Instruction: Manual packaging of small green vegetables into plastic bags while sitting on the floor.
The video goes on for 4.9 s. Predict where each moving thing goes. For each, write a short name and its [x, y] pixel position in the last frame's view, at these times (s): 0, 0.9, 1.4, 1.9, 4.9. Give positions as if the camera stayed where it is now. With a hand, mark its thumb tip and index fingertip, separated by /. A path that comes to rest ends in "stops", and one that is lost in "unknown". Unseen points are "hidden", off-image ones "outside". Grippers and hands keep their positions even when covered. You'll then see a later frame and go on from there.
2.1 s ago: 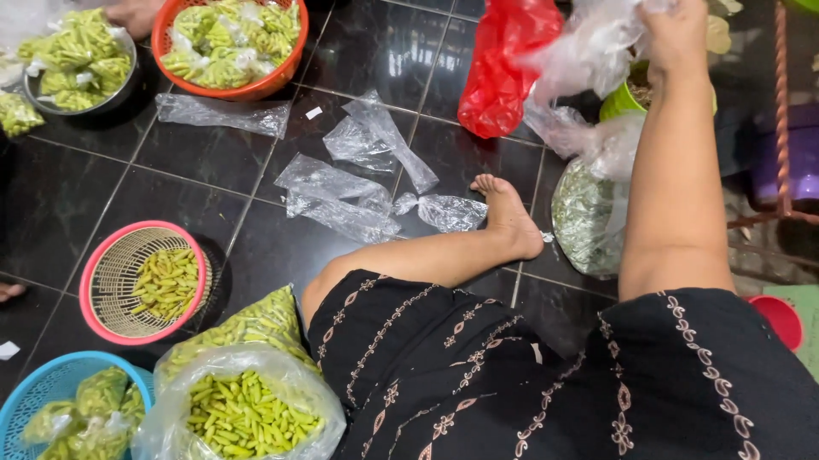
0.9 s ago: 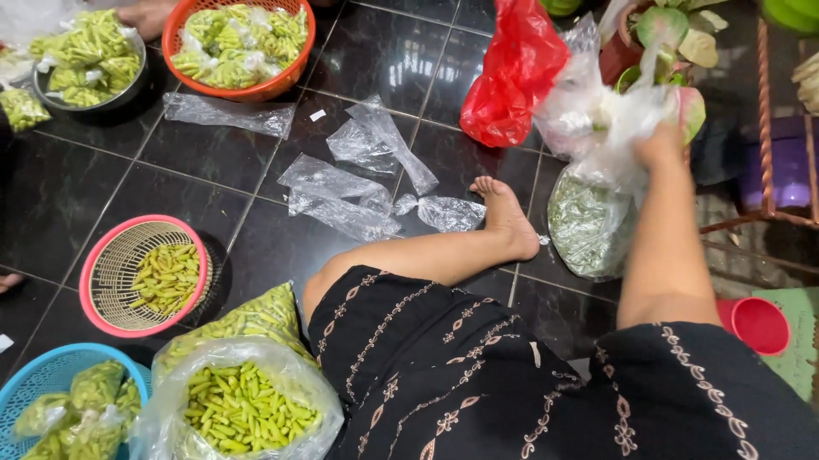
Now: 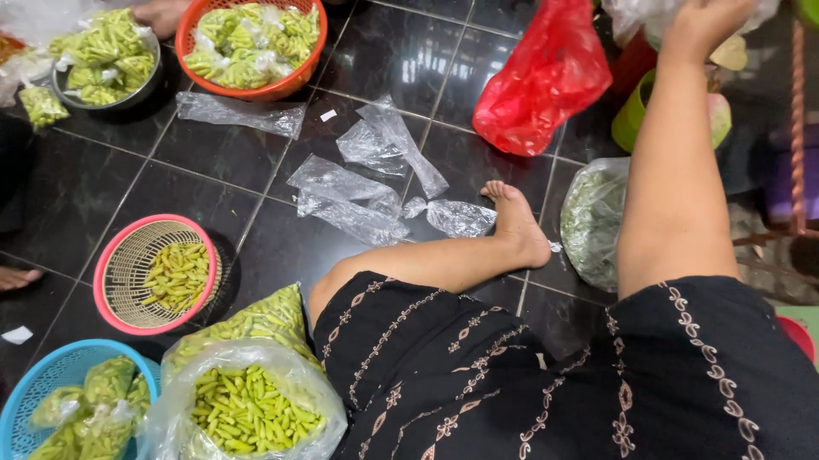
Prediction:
bunch of crumpled whitish plastic bags: [659, 18] [613, 85] [586, 109] stops
knotted clear plastic bag: [454, 216] [454, 216] [454, 216] [437, 193] [139, 199]
long clear plastic bag: [241, 114] [241, 114] [241, 114] [241, 114] [391, 179]
left hand: [501, 194]/[493, 179] [518, 209]/[498, 190] [390, 434]/[327, 400] outside unknown
right hand: outside [605, 105]/[645, 96] [475, 188]/[481, 169] [476, 201]/[472, 189] [387, 175]/[423, 142]

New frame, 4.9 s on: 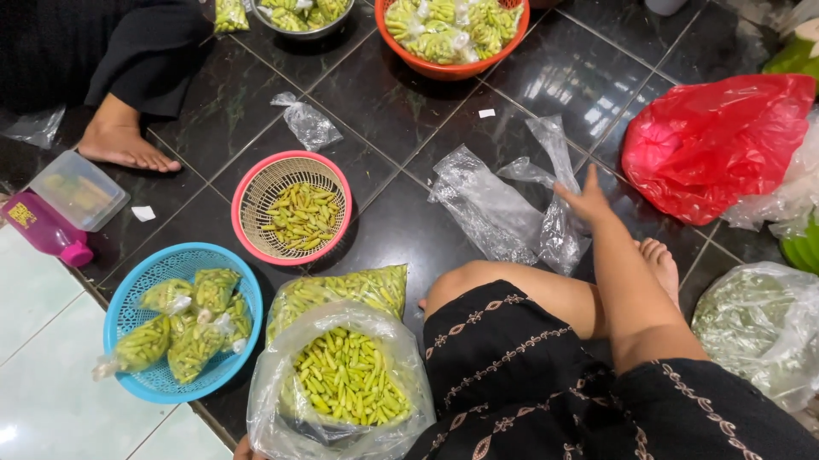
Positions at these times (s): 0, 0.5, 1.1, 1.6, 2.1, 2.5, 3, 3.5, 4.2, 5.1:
small clear plastic packing bag: [476, 220] [439, 220] [487, 169] [541, 143] [394, 245] [376, 376] [380, 298] [391, 398] [363, 387] [369, 374]
long clear plastic bag: [558, 192] [449, 172] [533, 128] [533, 200] stops
flat wrinkled clear plastic bag: [493, 192] [468, 216] [517, 193] [510, 217] stops
right hand: [550, 186]/[592, 166] [493, 259]/[476, 197] [527, 205]/[546, 158] [549, 172]/[556, 168] [453, 269]/[422, 291] [437, 388]/[425, 372] [412, 274]/[403, 280] [403, 387]/[402, 377] [399, 376]/[392, 371] [390, 376]/[381, 366]

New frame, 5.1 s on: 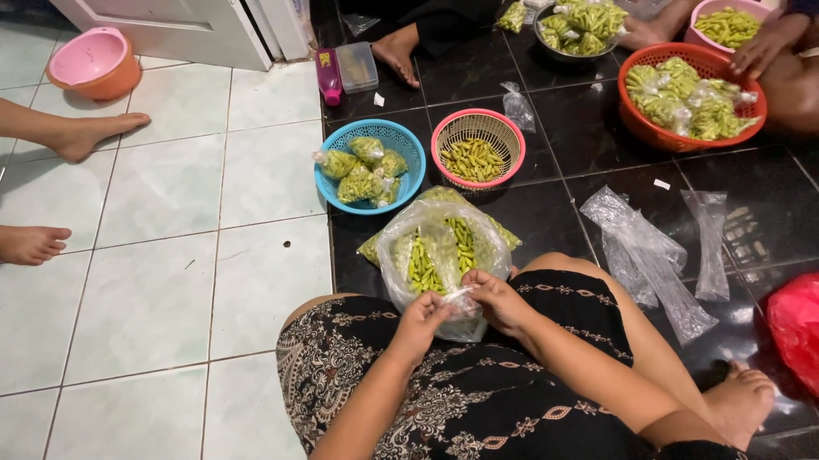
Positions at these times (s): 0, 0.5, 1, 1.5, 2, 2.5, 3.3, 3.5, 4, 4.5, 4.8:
small clear plastic packing bag: [450, 281] [445, 284] [431, 279] [415, 285] [389, 273] [393, 278] [400, 283] [403, 290] [412, 284] [399, 268] [398, 270]
left hand: [450, 306]/[444, 308] [426, 300]/[420, 293] [426, 301]/[423, 295] [404, 297]/[395, 276] [370, 282]/[379, 263] [372, 283]/[382, 263] [379, 288]/[374, 276] [383, 299]/[383, 289] [380, 284]/[368, 286] [371, 282]/[375, 258] [379, 284]/[372, 259]
right hand: [467, 290]/[464, 281] [455, 303]/[453, 288] [452, 322]/[442, 309] [469, 245]/[493, 200] [508, 211]/[513, 204] [470, 273]/[473, 273] [450, 292]/[428, 249] [448, 307]/[421, 263] [447, 300]/[442, 273] [446, 309]/[433, 275] [447, 299]/[435, 274]

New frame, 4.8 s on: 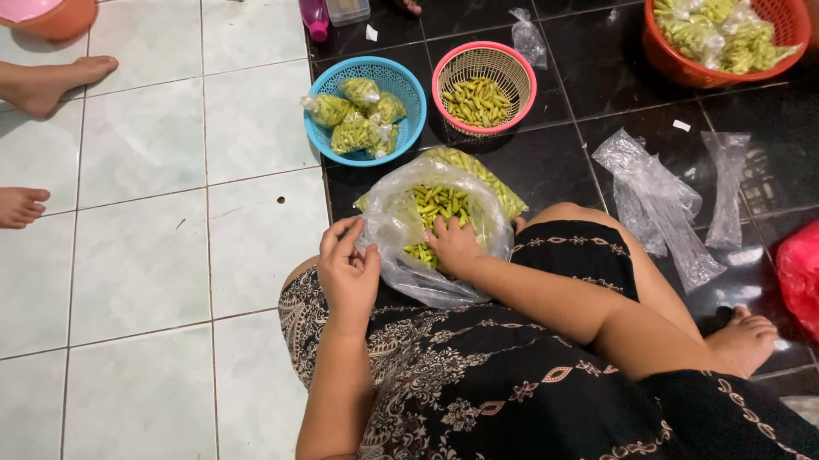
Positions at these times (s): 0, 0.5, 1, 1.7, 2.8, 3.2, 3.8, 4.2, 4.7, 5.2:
small clear plastic packing bag: [389, 230] [394, 234] [415, 234] [437, 229] [436, 232] [432, 224] [389, 229] [392, 231] [400, 234] [402, 234]
left hand: [369, 246]/[360, 220] [376, 252]/[365, 223] [402, 247]/[399, 218] [435, 235]/[431, 210] [435, 239]/[429, 215] [423, 235]/[422, 208] [376, 238]/[370, 210] [379, 241]/[377, 212] [388, 242]/[386, 212] [392, 243]/[389, 214]
right hand: [444, 254]/[431, 229] [447, 218]/[449, 200] [461, 194]/[449, 194] [475, 174]/[474, 160] [502, 209]/[442, 203] [512, 193]/[454, 221] [435, 270]/[413, 218] [450, 274]/[437, 231] [452, 254]/[446, 235] [454, 248]/[447, 232]

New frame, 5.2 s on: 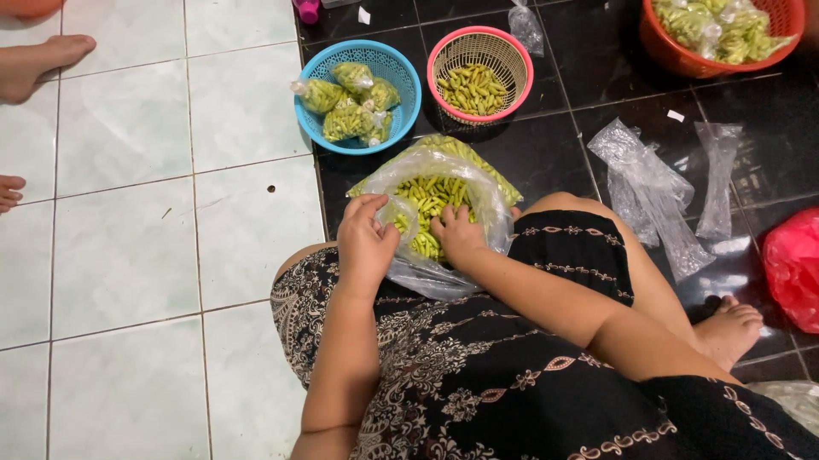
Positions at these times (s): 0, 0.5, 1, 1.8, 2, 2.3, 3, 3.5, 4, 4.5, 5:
small clear plastic packing bag: [399, 221] [400, 221] [403, 221] [431, 210] [433, 211] [434, 208] [440, 205] [433, 207] [394, 208] stops
handful of green chilies: hidden hidden [458, 210] [464, 174] [460, 176] [460, 176] [449, 185] hidden hidden hidden hidden
left hand: [389, 230]/[386, 200] [390, 229]/[387, 200] [389, 229]/[386, 201] [427, 218]/[421, 188] [431, 217]/[425, 189] [434, 218]/[425, 190] [433, 218]/[426, 192] [429, 218]/[423, 190] [382, 214]/[375, 180] stops
right hand: [448, 236]/[441, 220] [447, 233]/[444, 210] [466, 181]/[443, 190] [485, 150]/[466, 142] [479, 149]/[460, 143] [478, 150]/[467, 143] [482, 157]/[463, 165] [499, 167]/[460, 189] [442, 241]/[422, 200] [448, 236]/[438, 218] [452, 220]/[443, 211]

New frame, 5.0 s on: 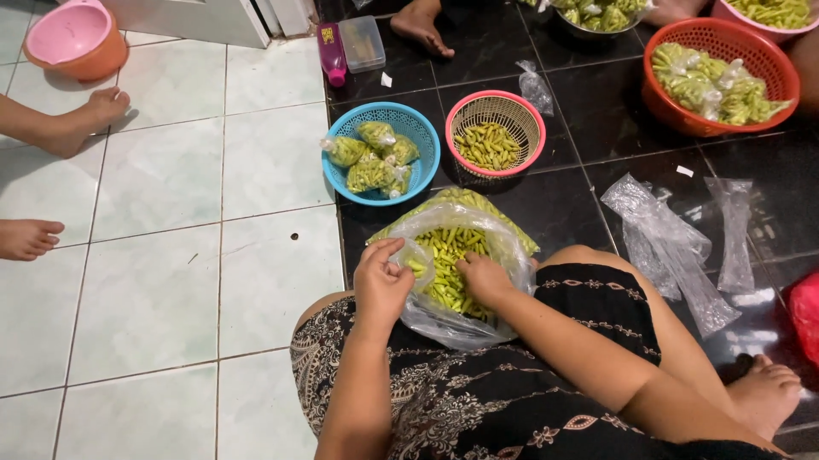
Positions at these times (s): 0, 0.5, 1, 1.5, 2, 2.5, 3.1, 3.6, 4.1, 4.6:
small clear plastic packing bag: [415, 266] [439, 259] [457, 254] [455, 257] [450, 260] [438, 273] [465, 240] [448, 245] [461, 245] [464, 258]
handful of green chilies: hidden [500, 235] [487, 232] [480, 233] hidden hidden hidden hidden hidden hidden
left hand: [406, 274]/[402, 242] [432, 269]/[431, 237] [453, 269]/[449, 238] [455, 271]/[445, 241] [445, 270]/[441, 240] [432, 261]/[434, 253] [446, 230]/[447, 208] [435, 203]/[429, 213] [415, 206]/[411, 210] [459, 215]/[459, 213]
right hand: [469, 276]/[460, 267] [511, 223]/[496, 217] [500, 201]/[491, 204] [505, 208]/[481, 215] [475, 229]/[474, 217] [447, 255]/[450, 245] [478, 211]/[475, 197] [471, 238]/[470, 234] [470, 237]/[484, 238] [452, 229]/[447, 231]

